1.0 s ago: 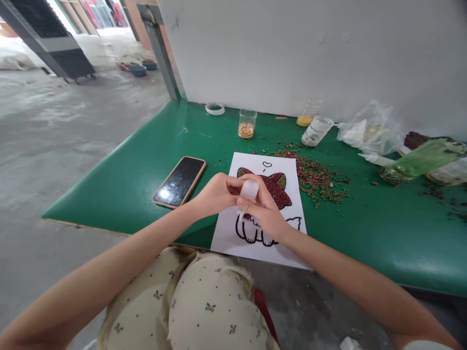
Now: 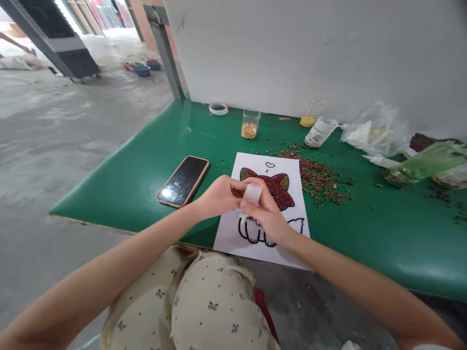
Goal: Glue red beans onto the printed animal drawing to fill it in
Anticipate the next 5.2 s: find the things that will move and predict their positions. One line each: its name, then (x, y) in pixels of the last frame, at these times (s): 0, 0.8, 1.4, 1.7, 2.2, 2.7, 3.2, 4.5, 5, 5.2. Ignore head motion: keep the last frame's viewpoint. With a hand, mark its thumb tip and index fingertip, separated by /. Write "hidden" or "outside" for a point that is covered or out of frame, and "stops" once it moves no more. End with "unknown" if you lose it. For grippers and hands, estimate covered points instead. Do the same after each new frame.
left hand: (250, 206)/(256, 204) (252, 209)/(255, 208) (254, 205)/(256, 202) (254, 206)/(256, 203) (258, 208)/(258, 203) stops

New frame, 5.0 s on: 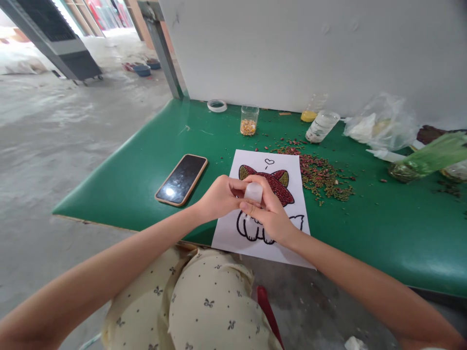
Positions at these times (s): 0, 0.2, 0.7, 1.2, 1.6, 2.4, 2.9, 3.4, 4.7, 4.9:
small white glue bottle with yellow label: (252, 196) (253, 197) (254, 197) (255, 197) (256, 197) (253, 198) (255, 199) (255, 200) (347, 171) (396, 186)
left hand: (257, 206)/(258, 201) (257, 206)/(259, 201) (258, 206)/(260, 202) (257, 207)/(260, 203) (259, 206)/(261, 203) (257, 205)/(257, 204) (257, 207)/(258, 206) (258, 209)/(258, 207) (244, 188)/(268, 187) (223, 172)/(235, 175)
right hand: (240, 204)/(244, 184) (241, 204)/(243, 184) (241, 204)/(244, 184) (243, 205)/(246, 186) (244, 205)/(246, 186) (242, 208)/(245, 185) (243, 208)/(246, 187) (244, 208)/(245, 188) (323, 179)/(324, 181) (365, 189)/(375, 195)

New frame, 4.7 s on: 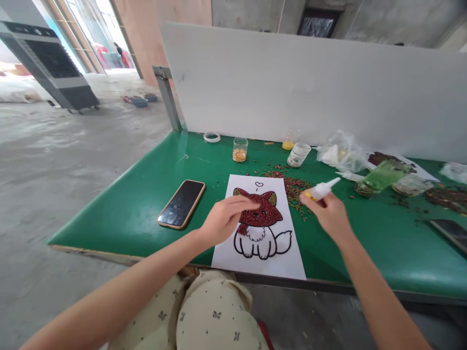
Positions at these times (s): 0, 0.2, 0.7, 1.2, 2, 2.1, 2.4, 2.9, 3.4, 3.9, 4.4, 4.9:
small white glue bottle with yellow label: (320, 192) (361, 201) (349, 199) stops
left hand: (241, 209)/(260, 207) (223, 196)/(233, 198) (229, 198)/(235, 199) (228, 200)/(235, 200) (226, 197)/(236, 199) (226, 198)/(236, 200) (227, 200)/(236, 203) (227, 203)/(238, 205) stops
right hand: (303, 199)/(305, 200) (340, 205)/(348, 210) (335, 205)/(344, 207) (341, 206)/(350, 204) (309, 187)/(307, 188) (305, 183)/(303, 183) (297, 171)/(294, 173) (299, 180)/(285, 173) (300, 181)/(286, 174) (294, 178)/(283, 173) (291, 170)/(289, 171) (285, 173)/(285, 175)

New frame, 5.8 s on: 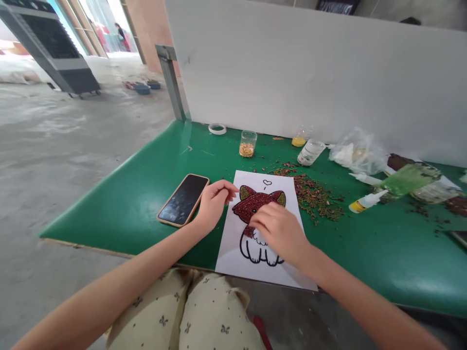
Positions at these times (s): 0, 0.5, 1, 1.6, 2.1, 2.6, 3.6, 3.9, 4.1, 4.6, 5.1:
red bean: (250, 225) (243, 237) (245, 235) (246, 234) hidden hidden hidden hidden hidden hidden hidden
left hand: (227, 194)/(238, 194) (228, 196)/(240, 198) (229, 196)/(240, 198) (231, 198)/(241, 200) (231, 198)/(242, 201) (235, 204)/(244, 207) (229, 195)/(236, 197) (230, 198)/(238, 198) (230, 197)/(237, 199) (232, 199)/(240, 201) (232, 201)/(241, 202)
right hand: (254, 217)/(254, 223) (245, 236)/(247, 243) (250, 233)/(250, 236) (251, 231)/(250, 237) (249, 232)/(247, 238) (272, 197)/(271, 200) (383, 166)/(375, 172) (278, 186)/(275, 188) (287, 183)/(279, 181) (307, 181)/(303, 181) (318, 181)/(312, 178)

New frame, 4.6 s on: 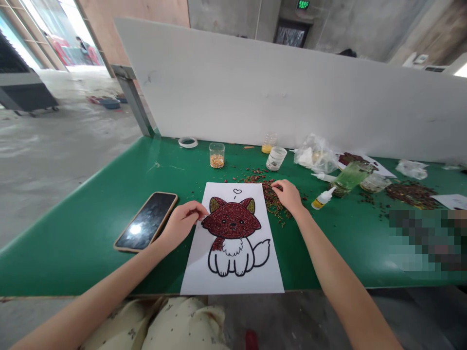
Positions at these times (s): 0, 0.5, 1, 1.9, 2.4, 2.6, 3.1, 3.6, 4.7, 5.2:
left hand: (197, 216)/(206, 216) (198, 218)/(208, 218) (198, 218)/(207, 218) (198, 219)/(207, 218) (197, 219)/(207, 218) (197, 219)/(207, 218) (197, 219)/(207, 218) (197, 219)/(207, 219) (207, 214)/(207, 201) (208, 215)/(209, 202)
right hand: (274, 188)/(271, 188) (283, 186)/(278, 184) (282, 186)/(281, 189) (287, 181)/(284, 180) (299, 179)/(293, 179) (299, 180)/(293, 180) (297, 180)/(293, 180) (290, 182)/(285, 178) (270, 187)/(265, 183) (312, 200)/(316, 197)

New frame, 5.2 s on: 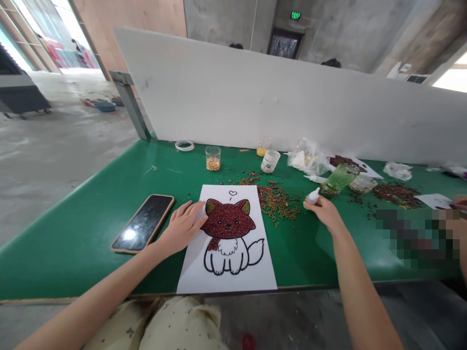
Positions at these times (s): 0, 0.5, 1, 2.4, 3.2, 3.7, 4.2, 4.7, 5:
small white glue bottle with yellow label: (313, 197) (297, 196) (305, 187) hidden (316, 195) stops
left hand: (205, 216)/(207, 203) (205, 215)/(206, 203) (205, 215)/(205, 203) (205, 218)/(204, 202) (205, 217)/(204, 201) (199, 216)/(206, 202) stops
right hand: (305, 200)/(310, 197) (303, 196)/(278, 191) (320, 182)/(280, 173) unknown

